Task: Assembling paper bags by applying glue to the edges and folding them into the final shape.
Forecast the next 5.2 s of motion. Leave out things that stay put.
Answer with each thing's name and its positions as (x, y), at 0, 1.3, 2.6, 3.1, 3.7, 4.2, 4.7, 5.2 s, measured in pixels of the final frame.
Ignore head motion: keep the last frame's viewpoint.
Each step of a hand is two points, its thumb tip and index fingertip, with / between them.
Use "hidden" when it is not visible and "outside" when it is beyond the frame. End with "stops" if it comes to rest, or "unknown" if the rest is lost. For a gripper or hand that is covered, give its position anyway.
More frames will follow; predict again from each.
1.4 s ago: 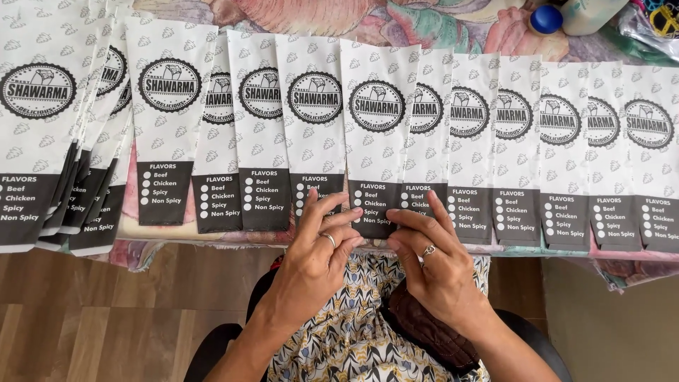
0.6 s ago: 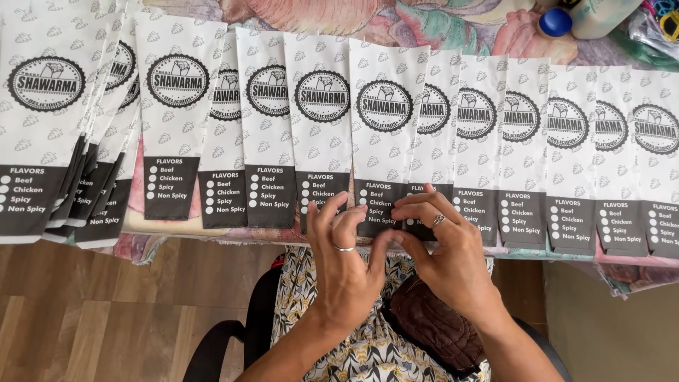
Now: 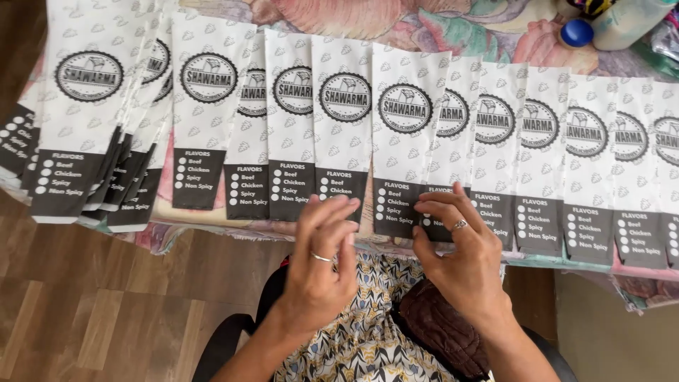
left hand: (351, 233)/(354, 224) (337, 220)/(317, 211) (278, 228)/(271, 204) (281, 234)/(279, 221) (290, 215)/(266, 207) (298, 215)/(274, 201) (228, 228)/(215, 204) (222, 227)/(223, 226)
right hand: (419, 228)/(418, 210) (343, 229)/(350, 213) (286, 237)/(291, 213) (304, 237)/(307, 232) (297, 219)/(303, 206) (303, 222)/(304, 211) (266, 230)/(256, 215) (244, 230)/(245, 228)

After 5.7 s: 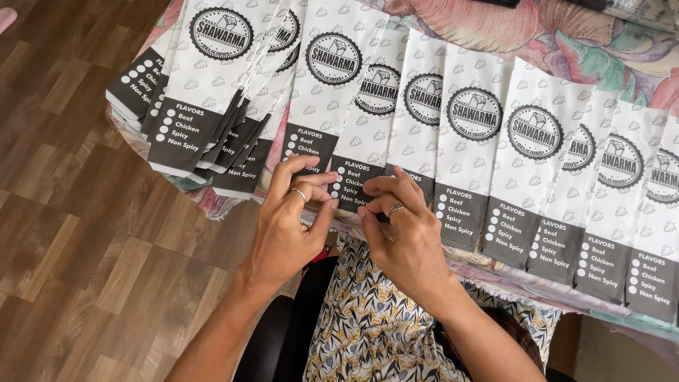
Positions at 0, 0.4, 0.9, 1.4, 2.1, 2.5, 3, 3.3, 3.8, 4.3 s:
left hand: (335, 199)/(327, 205) (325, 196)/(321, 190) (337, 193)/(317, 181) (322, 193)/(321, 181) (281, 197)/(289, 166) (277, 187)/(280, 188) (281, 176)/(272, 175) (288, 171)/(269, 161) (282, 163)/(264, 151) (259, 180)/(269, 162)
right hand: (362, 206)/(369, 214) (362, 206)/(366, 200) (362, 204)/(362, 197) (354, 202)/(361, 196) (302, 202)/(301, 185) (305, 198)/(307, 197) (308, 184)/(315, 190) (310, 185)/(315, 176) (317, 182)/(316, 173) (336, 205)/(307, 173)

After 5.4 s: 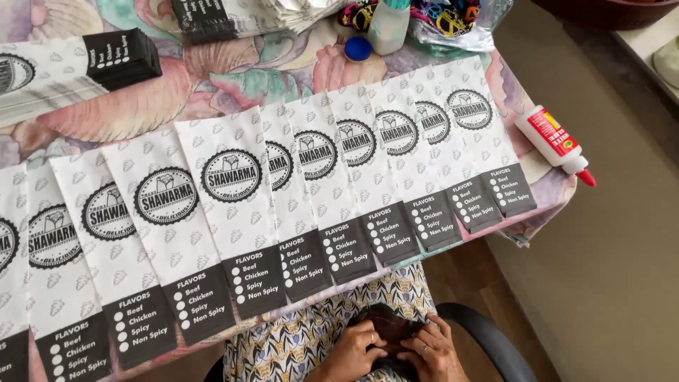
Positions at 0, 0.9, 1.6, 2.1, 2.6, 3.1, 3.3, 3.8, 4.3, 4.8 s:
bunch of white and black shawarma paper bags: (255, 210) (255, 210) (255, 211) (276, 206) (299, 197) (292, 196) (287, 196) (264, 201) (238, 186) (171, 198)
left hand: (387, 353)/(384, 348) (394, 331)/(380, 336) (52, 271)/outside (136, 242)/(65, 213) (137, 240)/(28, 244) (205, 223)/(113, 213) (245, 218)/(179, 200) (220, 213)/(149, 208) (176, 226)/(128, 216) (109, 221)/(160, 216)
right hand: (398, 349)/(402, 344) (398, 350)/(409, 358) (465, 178)/(483, 141) (434, 156)/(459, 116) (455, 128)/(498, 145) (444, 131)/(449, 125) (407, 150)/(396, 139) (306, 161)/(308, 147) (253, 204)/(241, 162) (207, 222)/(144, 162)

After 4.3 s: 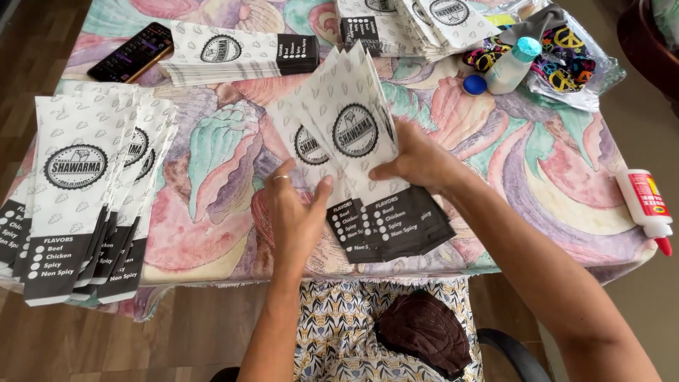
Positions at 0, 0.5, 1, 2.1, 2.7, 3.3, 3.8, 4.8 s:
bunch of white and black shawarma paper bags: (361, 164) (333, 155) (330, 152) (326, 171) (356, 198) (360, 201) (375, 210) (371, 220)
left hand: (328, 176)/(291, 162) (307, 156)/(330, 163) (334, 168)/(339, 156) (340, 160)/(317, 157) (292, 211)/(241, 150) (328, 219)/(283, 150) (343, 223)/(303, 158) (349, 231)/(313, 166)
right hand: (380, 178)/(377, 145) (368, 174)/(341, 124) (367, 183)/(359, 134) (407, 242)/(451, 175) (446, 210)/(456, 191) (454, 208)/(473, 183) (494, 203)/(520, 162) (515, 230)/(525, 214)

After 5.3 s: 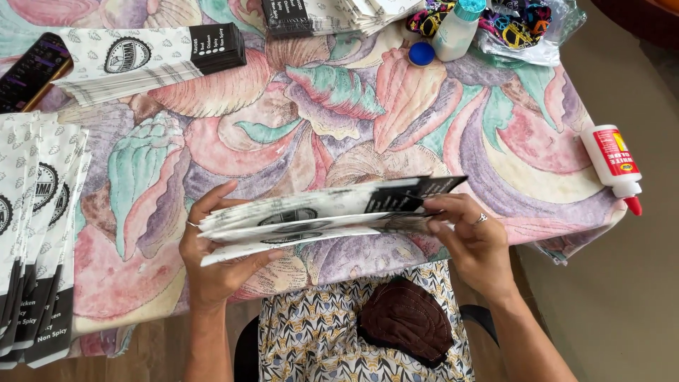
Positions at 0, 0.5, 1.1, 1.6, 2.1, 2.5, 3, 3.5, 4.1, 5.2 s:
bunch of white and black shawarma paper bags: (329, 215) (322, 219) (319, 218) stops
left hand: (290, 253)/(232, 183) (283, 252)/(230, 187) (281, 244)/(231, 186) stops
right hand: (432, 225)/(429, 207) (450, 175)/(451, 167) (427, 188)/(429, 181) (433, 174)/(428, 169) (411, 187)/(413, 169) (420, 191)/(418, 162) (439, 164)/(425, 156) (424, 194)/(415, 187) (415, 197)/(416, 182) (433, 199)/(431, 198)

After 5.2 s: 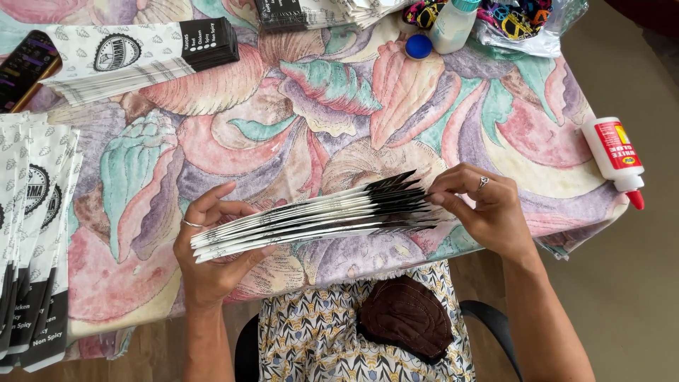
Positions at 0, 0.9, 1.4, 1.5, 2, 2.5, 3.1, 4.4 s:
bunch of white and black shawarma paper bags: (313, 219) (314, 224) (318, 224) (316, 227) (320, 241) (430, 364) (366, 376) (333, 319)
left hand: (275, 244)/(228, 187) (278, 240)/(235, 185) (273, 253)/(235, 198) (276, 248)/(240, 201) (272, 251)/(238, 212) (468, 371)/(427, 339) (387, 337)/(370, 346) (348, 270)/(345, 281)
right hand: (432, 196)/(430, 195) (431, 236)/(433, 169) (401, 229)/(425, 162) (402, 228)/(429, 164) (444, 233)/(460, 248) (446, 339)/(437, 314) (439, 339)/(410, 286) (393, 285)/(372, 226)

